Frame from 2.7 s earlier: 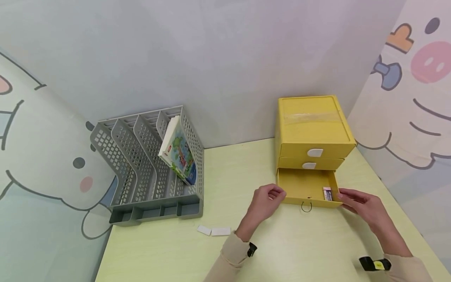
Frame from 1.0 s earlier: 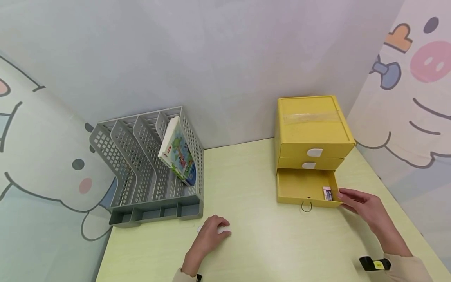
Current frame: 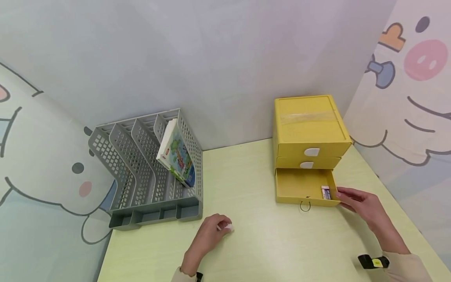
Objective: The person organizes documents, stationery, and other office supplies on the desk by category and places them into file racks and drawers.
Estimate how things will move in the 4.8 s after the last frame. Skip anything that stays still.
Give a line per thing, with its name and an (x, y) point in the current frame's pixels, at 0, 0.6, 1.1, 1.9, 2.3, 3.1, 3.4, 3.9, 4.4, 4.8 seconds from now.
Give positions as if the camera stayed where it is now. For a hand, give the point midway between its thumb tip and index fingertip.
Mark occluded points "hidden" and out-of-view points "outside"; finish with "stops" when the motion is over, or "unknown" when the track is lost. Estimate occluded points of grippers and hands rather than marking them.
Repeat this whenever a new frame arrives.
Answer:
long white eraser: (227, 228) (241, 218) (261, 206) (299, 186) (312, 185) (318, 190) stops
left hand: (232, 231) (246, 215) (267, 201) (303, 180) (314, 181) (318, 183) (320, 188) (319, 194) (318, 193) (318, 184)

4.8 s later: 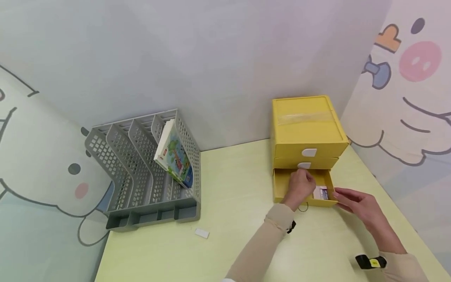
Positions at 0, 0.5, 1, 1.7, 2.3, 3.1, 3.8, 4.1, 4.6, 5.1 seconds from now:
short white eraser: (202, 233) (202, 233) (202, 233) (202, 233) (202, 233) (201, 233) (201, 233) (200, 234) (202, 240) (218, 233)
left hand: (316, 185) (311, 182) (297, 185) (270, 199) (247, 215) (213, 230) (205, 238) (205, 239) (204, 239) (217, 231)

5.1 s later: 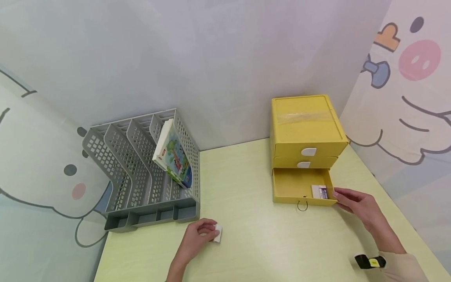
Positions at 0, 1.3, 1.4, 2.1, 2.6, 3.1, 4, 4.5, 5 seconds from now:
short white eraser: (218, 233) (271, 189) (277, 188) (302, 185) (305, 189) (309, 191) stops
left hand: (217, 231) (273, 188) (279, 187) (305, 183) (308, 189) (311, 192) unknown

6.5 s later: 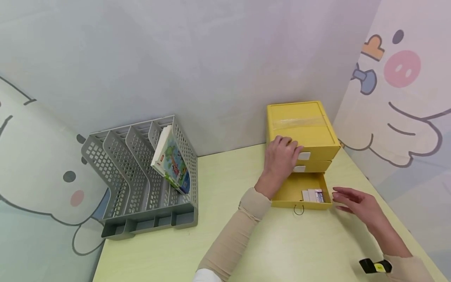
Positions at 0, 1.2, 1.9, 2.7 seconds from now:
yellow drawer with ring pull: (300, 191) (300, 191) (299, 187) (299, 179)
right hand: (337, 194) (308, 214) (304, 206) (301, 188)

